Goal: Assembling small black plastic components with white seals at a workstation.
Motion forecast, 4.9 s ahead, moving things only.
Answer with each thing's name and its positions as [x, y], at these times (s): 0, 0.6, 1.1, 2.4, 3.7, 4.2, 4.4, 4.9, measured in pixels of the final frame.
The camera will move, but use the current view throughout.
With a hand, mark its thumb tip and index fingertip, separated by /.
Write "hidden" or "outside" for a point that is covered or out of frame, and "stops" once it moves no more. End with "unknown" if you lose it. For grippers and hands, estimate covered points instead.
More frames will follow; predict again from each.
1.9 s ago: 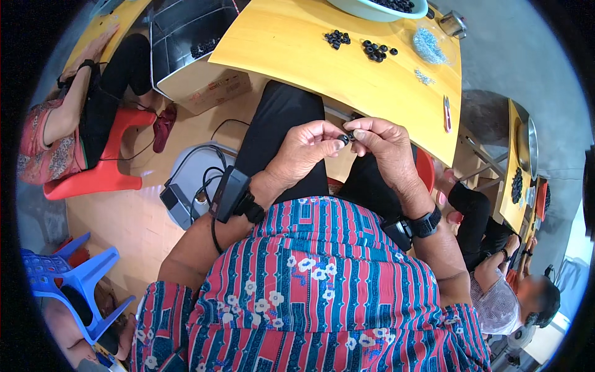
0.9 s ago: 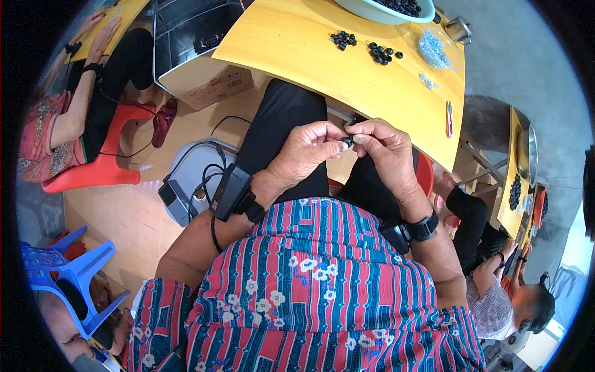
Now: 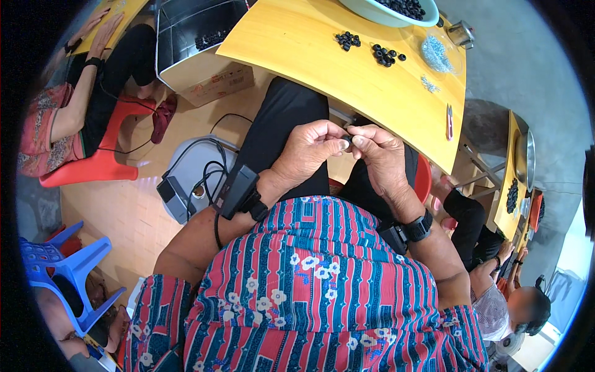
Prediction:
left hand: [344, 144]/[349, 139] [341, 141]/[345, 137] [341, 142]/[345, 137] [339, 139]/[343, 135] [337, 142]/[340, 129] [342, 152]/[346, 124] [344, 155]/[345, 125] [342, 154]/[344, 129]
right hand: [355, 140]/[350, 132] [357, 137]/[350, 129] [356, 137]/[349, 130] [355, 131]/[346, 126] [355, 128]/[342, 141] [344, 148]/[344, 132] [343, 151]/[346, 132] [340, 151]/[342, 133]

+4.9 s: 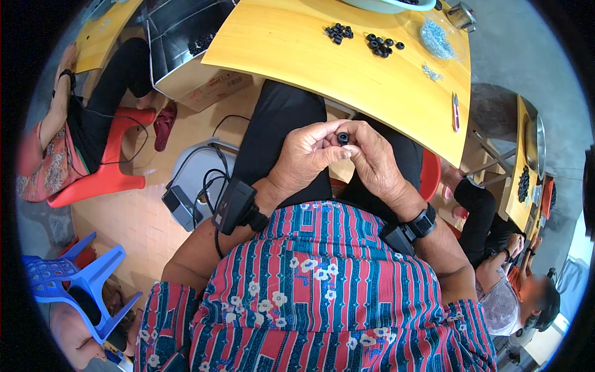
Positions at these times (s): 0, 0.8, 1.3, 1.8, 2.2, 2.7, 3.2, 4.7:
left hand: [346, 154]/[347, 126] [345, 151]/[347, 126] [341, 142]/[345, 122] [337, 141]/[343, 129] [337, 140]/[343, 130] [339, 142]/[345, 121] [344, 145]/[349, 127] [339, 140]/[344, 130]
right hand: [343, 150]/[344, 131] [343, 146]/[343, 130] [349, 133]/[340, 135] [361, 125]/[347, 139] [358, 126]/[346, 141] [346, 132]/[335, 135] [344, 144]/[341, 134] [354, 125]/[349, 143]

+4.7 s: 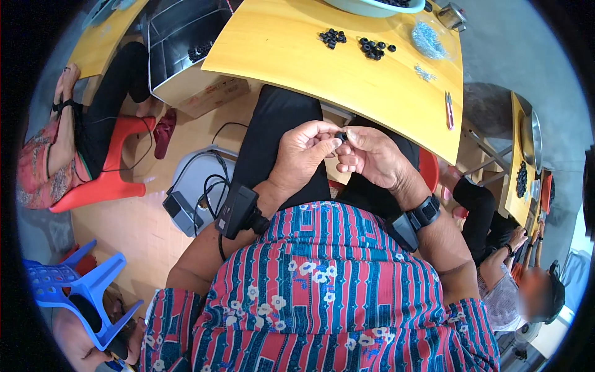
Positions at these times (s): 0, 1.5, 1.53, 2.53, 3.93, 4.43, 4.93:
right hand: [350, 127]/[345, 146] [341, 151]/[338, 143] [340, 149]/[337, 142] [348, 138]/[340, 132] [354, 135]/[347, 131] [353, 130]/[351, 135] [353, 129]/[352, 136]

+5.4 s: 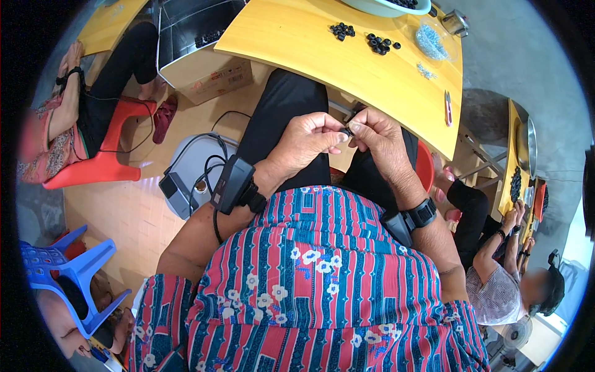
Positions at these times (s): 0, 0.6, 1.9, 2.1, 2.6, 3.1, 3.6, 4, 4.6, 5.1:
right hand: [352, 125]/[353, 130] [347, 129]/[353, 127] [355, 123]/[344, 138] [358, 123]/[346, 138] [355, 121]/[345, 135] [353, 120]/[344, 123] [352, 118]/[346, 123] [350, 117]/[348, 126] [353, 115]/[348, 131] [353, 119]/[342, 136]

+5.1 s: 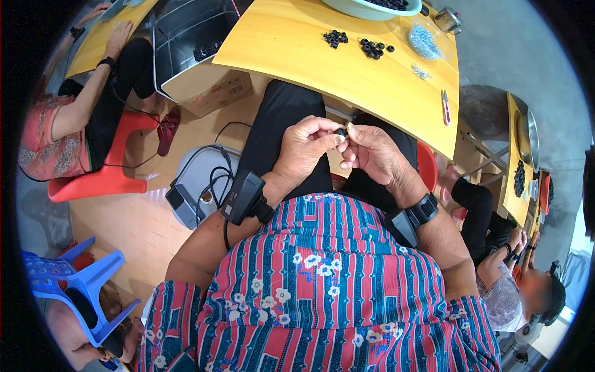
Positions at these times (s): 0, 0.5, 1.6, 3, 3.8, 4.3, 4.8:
small black plastic ring component: [341, 133] [343, 135] [338, 147] [378, 146] hidden hidden hidden
left hand: [338, 139]/[339, 130] [341, 144]/[345, 122] [339, 157]/[343, 136] [336, 147]/[338, 125] [330, 138]/[335, 123] [401, 169]/[395, 158] [396, 181]/[399, 174]
right hand: [351, 124]/[341, 141] [345, 135]/[341, 137] [336, 154]/[339, 140] [374, 156]/[378, 140] [457, 157]/[452, 154] [372, 58]/[364, 60] [331, 80]/[330, 77]

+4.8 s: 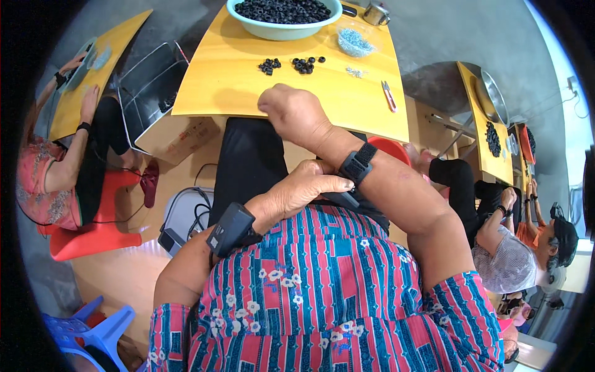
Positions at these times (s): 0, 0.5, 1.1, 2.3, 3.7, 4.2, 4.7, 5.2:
small black plastic ring component: hidden hidden hidden hidden [311, 98] [313, 106] [300, 140] [297, 147]
left hand: [350, 185]/[356, 177] [349, 178]/[360, 172] [343, 153]/[351, 171] [343, 155]/[358, 167] [281, 191]/[285, 175] [279, 188]/[284, 172] [294, 150]/[295, 138] [290, 150]/[298, 150]
right hand: [268, 109]/[267, 106] [280, 133]/[281, 128] [277, 122]/[275, 117] [285, 140]/[283, 134] [313, 107]/[314, 93] [319, 109]/[313, 104] [308, 145]/[302, 137] [308, 147]/[306, 140]

